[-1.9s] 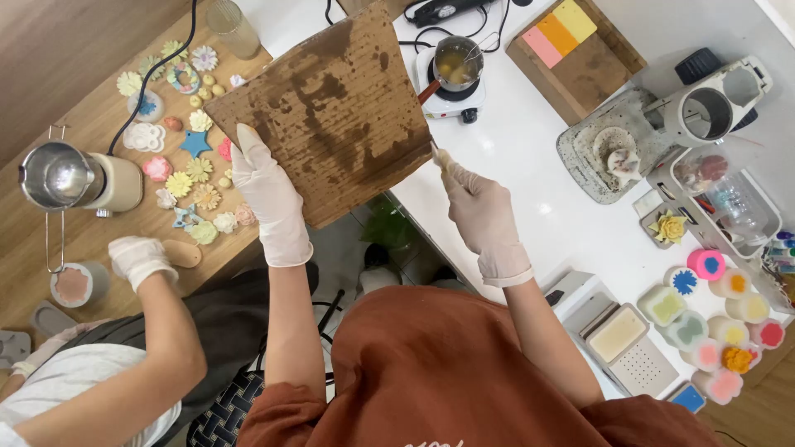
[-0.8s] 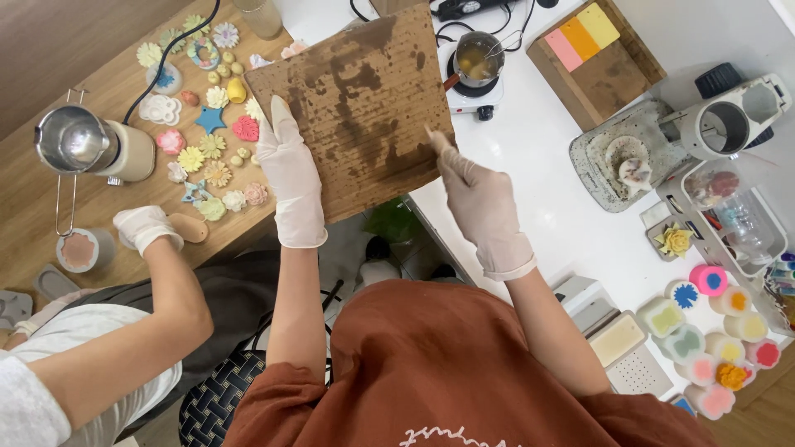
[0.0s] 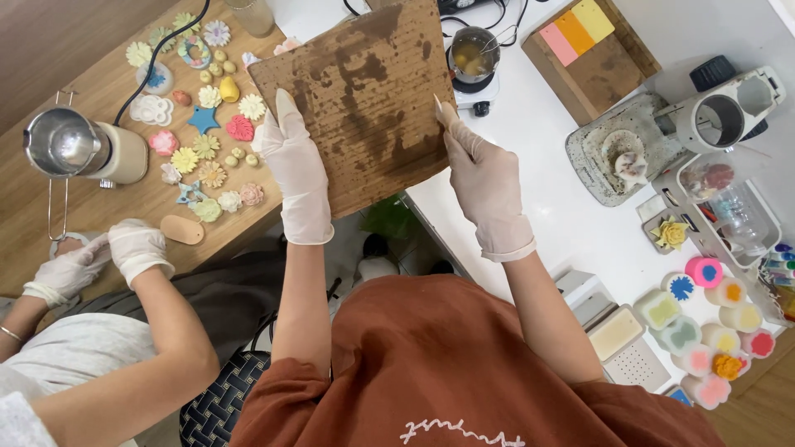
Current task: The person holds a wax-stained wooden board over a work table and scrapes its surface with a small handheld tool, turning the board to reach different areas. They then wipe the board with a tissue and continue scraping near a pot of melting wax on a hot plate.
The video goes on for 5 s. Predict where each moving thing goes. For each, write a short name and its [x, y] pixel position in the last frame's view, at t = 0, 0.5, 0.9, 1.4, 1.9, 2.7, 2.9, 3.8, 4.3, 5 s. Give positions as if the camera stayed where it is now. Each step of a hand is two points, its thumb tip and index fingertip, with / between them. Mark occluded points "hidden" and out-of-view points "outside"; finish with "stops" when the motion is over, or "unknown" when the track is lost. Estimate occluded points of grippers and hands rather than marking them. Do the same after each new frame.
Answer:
wax-stained brown cardboard sheet: [356, 106] [382, 115] [439, 126] [573, 210] [631, 256] [655, 245] [655, 239] [657, 248] [658, 249] [653, 254]
small yellow-handled scraper knife: [441, 109] [451, 123] [467, 174] [596, 242] [665, 289] [691, 278] [678, 273] [676, 287] [670, 289] [676, 293]
left hand: [281, 97]/[284, 71] [304, 106]/[311, 91] [369, 100]/[383, 94] [531, 163]/[540, 156] [614, 207]/[615, 197] [654, 187]/[651, 186] [654, 185]/[650, 182] [657, 192]/[653, 184] [660, 189]/[651, 190] [657, 188]/[644, 193]
right hand: [445, 136]/[446, 108] [454, 150]/[454, 120] [471, 203]/[476, 174] [583, 267]/[599, 249] [653, 308]/[666, 289] [681, 294]/[691, 280] [673, 291]/[682, 279] [664, 301]/[675, 288] [662, 302]/[669, 290] [665, 306]/[678, 295]

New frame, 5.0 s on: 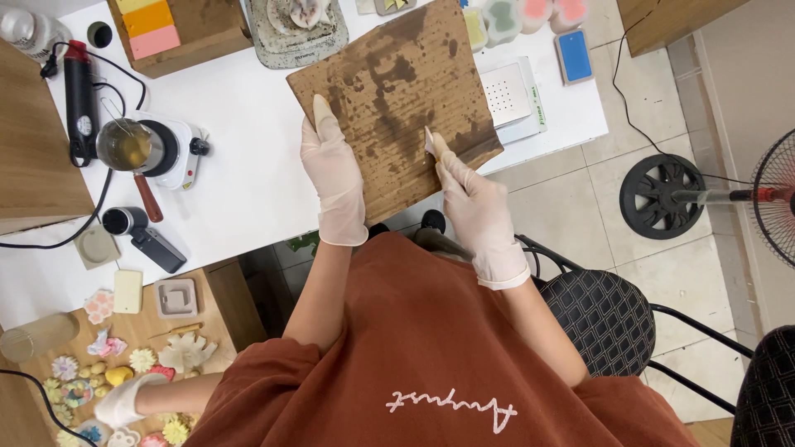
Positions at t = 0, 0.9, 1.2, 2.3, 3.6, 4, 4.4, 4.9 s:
small yellow-handled scraper knife: [432, 144] [462, 152] [494, 142] [484, 120] [475, 118] [482, 108] [487, 107] [474, 111]
left hand: [321, 106]/[333, 94] [335, 115]/[334, 95] [336, 116]/[336, 94] [351, 129]/[347, 107] [350, 128]/[351, 108] [344, 130]/[344, 109] [344, 130]/[346, 113] [339, 125]/[340, 106]
right hand: [438, 167]/[437, 137] [463, 176]/[457, 143] [479, 168]/[476, 140] [487, 145]/[490, 123] [476, 147]/[479, 117] [478, 143]/[479, 111] [487, 134]/[489, 102] [476, 141]/[478, 109]

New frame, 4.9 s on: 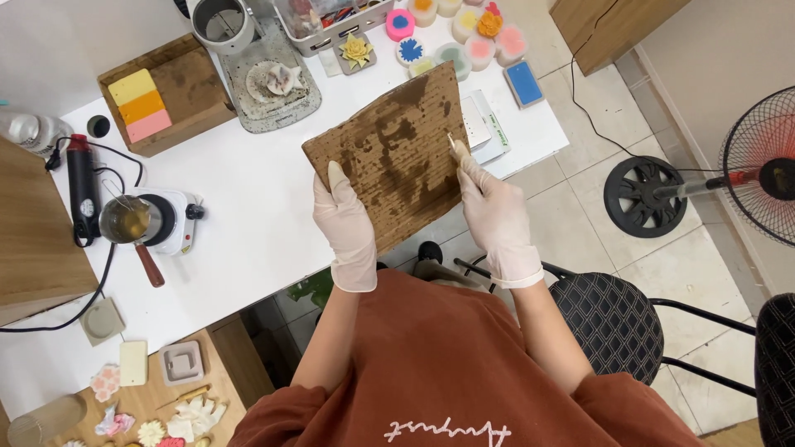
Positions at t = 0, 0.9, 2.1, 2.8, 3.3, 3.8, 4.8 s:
wax-stained brown cardboard sheet: [393, 155] [397, 158] [402, 163] [394, 168] stops
small yellow-handled scraper knife: [455, 148] [437, 147] [436, 142] [425, 150] [422, 159] [397, 183] [447, 140]
left hand: [337, 173]/[337, 157] [337, 174]/[334, 154] [350, 179]/[349, 164] [341, 186]/[342, 170] [340, 188]/[341, 172] [339, 189]/[344, 177] [342, 190]/[347, 178]
right hand: [460, 174]/[458, 146] [442, 176]/[437, 141] [442, 172]/[441, 140] [432, 179]/[430, 148] [428, 187]/[423, 154] [411, 214]/[399, 179] [452, 168]/[453, 139]

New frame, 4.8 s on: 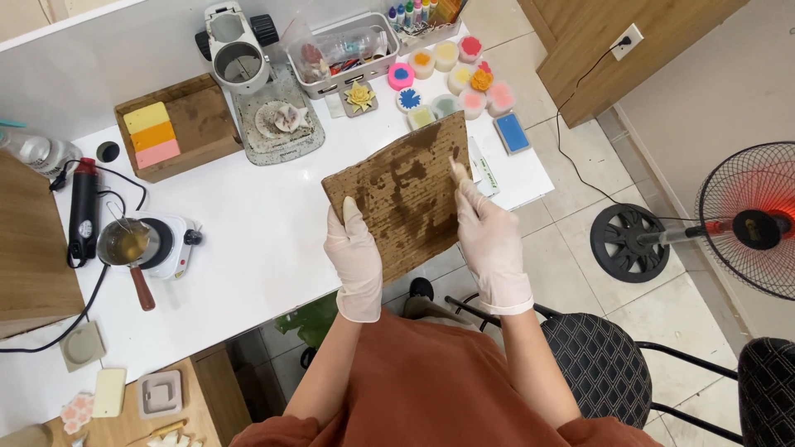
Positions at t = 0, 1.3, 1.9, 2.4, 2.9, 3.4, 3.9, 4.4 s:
wax-stained brown cardboard sheet: [402, 196] [406, 196] [405, 188] [438, 196] [473, 215] [478, 211] [478, 206] [498, 208]
small yellow-handled scraper knife: [455, 169] [450, 150] [413, 154] [463, 178] [531, 182] [523, 186] [521, 188] [538, 192]
left hand: [352, 206]/[357, 196] [355, 207]/[358, 195] [357, 207]/[358, 194] [391, 224]/[373, 205] [434, 232]/[425, 221] [440, 233]/[433, 224] [434, 231]/[431, 216] [454, 240]/[451, 223]
right hand: [457, 194]/[460, 168] [450, 180]/[451, 144] [422, 187]/[420, 154] [470, 212]/[470, 178] [530, 210]/[536, 181] [526, 216]/[527, 191] [527, 218]/[531, 197] [547, 224]/[550, 201]

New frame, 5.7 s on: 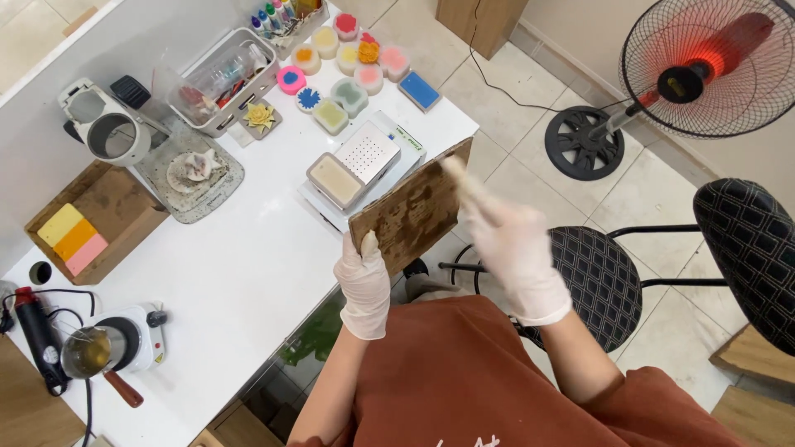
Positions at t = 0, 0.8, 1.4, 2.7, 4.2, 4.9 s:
wax-stained brown cardboard sheet: [412, 214] [394, 210] [389, 207] [393, 198] [394, 183] [397, 144]
small yellow-handled scraper knife: [452, 169] [445, 147] [419, 159] [430, 155] [499, 196] [462, 204]
left hand: [373, 235]/[365, 226] [353, 234]/[348, 221] [346, 230]/[342, 217] [349, 225]/[344, 214] [357, 216]/[352, 204] [360, 185]/[355, 174]
right hand: [458, 198]/[452, 163] [447, 177]/[450, 144] [429, 192]/[424, 157] [434, 193]/[430, 150] [498, 194]/[513, 157] [469, 217]/[461, 219]

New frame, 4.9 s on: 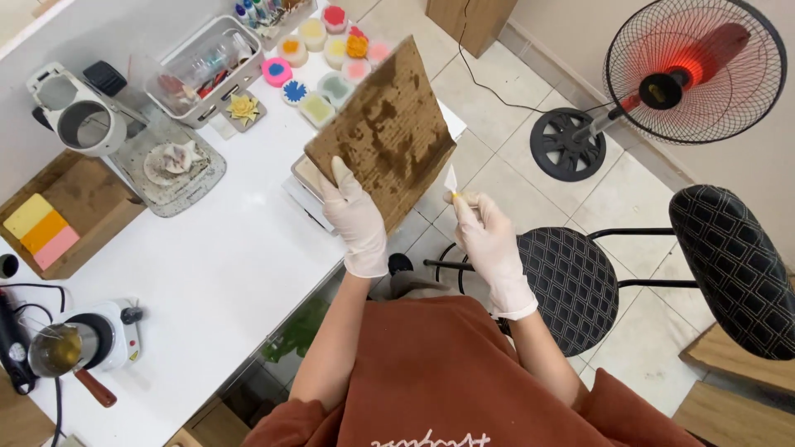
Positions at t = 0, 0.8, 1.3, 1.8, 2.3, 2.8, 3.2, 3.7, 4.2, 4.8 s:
wax-stained brown cardboard sheet: [385, 134] [416, 186] [475, 189] [467, 157] [474, 157] [472, 156] [474, 157] [477, 162] [472, 171] [470, 178]
small yellow-handled scraper knife: [455, 192] [463, 204] [451, 200] [477, 212] [451, 178] [448, 180] [450, 177] [450, 177] [446, 181] [443, 185]
left hand: [350, 179]/[343, 168] [377, 188]/[382, 156] [453, 186]/[457, 183] [431, 148]/[439, 148] [437, 148]/[450, 157] [434, 147]/[448, 157] [439, 151]/[451, 166] [426, 150]/[445, 149] [437, 155]/[451, 159] [425, 158]/[443, 163]
right hand: [463, 205]/[455, 207] [473, 211]/[452, 215] [456, 212]/[444, 218] [480, 215]/[462, 217] [452, 190]/[442, 186] [450, 193]/[443, 188] [452, 185]/[444, 183] [454, 188]/[448, 170] [452, 191]/[445, 175] [450, 195]/[441, 180]

